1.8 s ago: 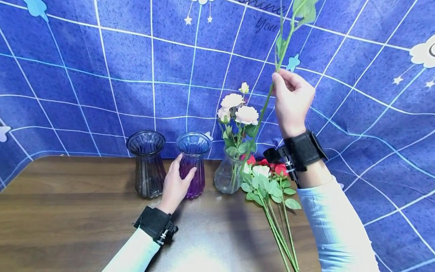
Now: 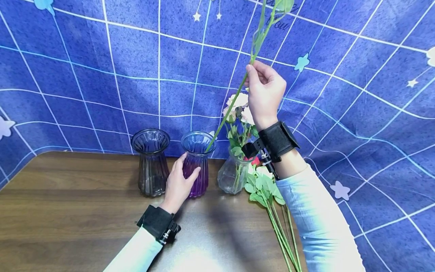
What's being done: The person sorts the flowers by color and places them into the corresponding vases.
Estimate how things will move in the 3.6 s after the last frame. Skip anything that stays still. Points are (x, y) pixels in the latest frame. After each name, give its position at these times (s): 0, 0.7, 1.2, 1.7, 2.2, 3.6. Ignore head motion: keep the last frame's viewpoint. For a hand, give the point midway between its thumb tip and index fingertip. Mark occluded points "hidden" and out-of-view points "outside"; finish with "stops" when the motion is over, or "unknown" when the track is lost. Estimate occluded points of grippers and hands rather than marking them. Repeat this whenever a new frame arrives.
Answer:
pale green-white rose: (252, 60) (236, 85) (228, 96) (225, 100) (225, 104) (224, 104)
right hand: (243, 64) (226, 96) (217, 111) (214, 118) (212, 123) (236, 126)

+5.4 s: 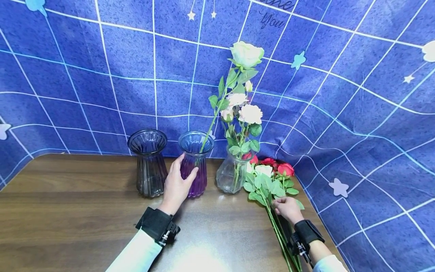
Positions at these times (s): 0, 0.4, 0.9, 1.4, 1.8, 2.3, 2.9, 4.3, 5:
pale green-white rose: (274, 203) (274, 203) (275, 201) (286, 195) (297, 176) (297, 158) (292, 127) (259, 42) (231, 70)
right hand: (269, 204) (268, 205) (270, 203) (281, 192) (292, 173) (293, 156) (286, 124) (257, 32) (230, 63)

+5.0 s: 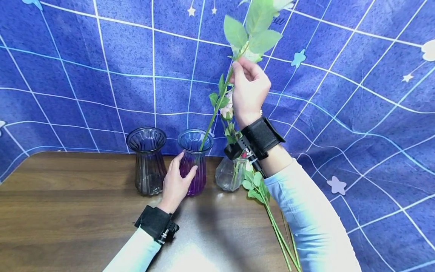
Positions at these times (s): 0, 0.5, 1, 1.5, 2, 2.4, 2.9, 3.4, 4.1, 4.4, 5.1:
pale green-white rose: (232, 68) (218, 101) (213, 117) (211, 122) (213, 121) stops
right hand: (231, 61) (215, 96) (207, 117) (206, 120) (209, 122) (224, 128) (254, 149) (269, 178) (265, 206) (264, 209) (266, 213)

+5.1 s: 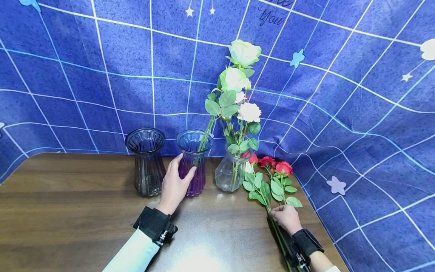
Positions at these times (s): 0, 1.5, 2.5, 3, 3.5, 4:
pale green-white rose: (268, 205) (283, 196) (297, 138) (287, 99) (271, 54) (252, 46)
right hand: (267, 214) (281, 203) (287, 143) (275, 105) (259, 61) (241, 53)

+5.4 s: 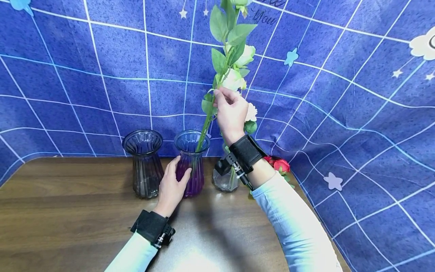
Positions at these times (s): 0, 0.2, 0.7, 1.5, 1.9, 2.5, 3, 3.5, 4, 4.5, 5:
pale green-white rose: (220, 82) (218, 89) (213, 105) (209, 118) (208, 120) (201, 121) stops
left hand: (180, 163) (180, 163) (180, 163) (180, 164) (180, 164) (180, 164) (169, 163) (142, 164) (126, 157) (127, 150) (126, 151)
right hand: (211, 89) (210, 96) (205, 112) (200, 128) (200, 130) (209, 131) (239, 136) (272, 152) (289, 184) (287, 209) (279, 208)

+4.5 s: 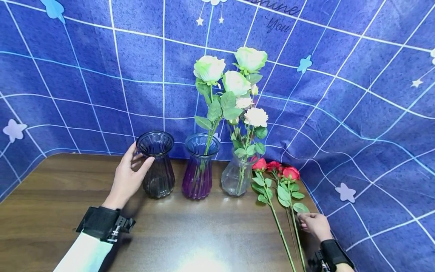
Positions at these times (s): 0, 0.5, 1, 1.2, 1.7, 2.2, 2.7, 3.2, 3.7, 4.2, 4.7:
red rose: (292, 209) (292, 209) (290, 207) (295, 207) (307, 199) (298, 171) (264, 132) (232, 94) (186, 75) (173, 89) (168, 105)
right hand: (296, 217) (288, 216) (288, 215) (292, 214) (302, 200) (291, 168) (260, 130) (226, 96) (182, 78) (168, 90) (164, 106)

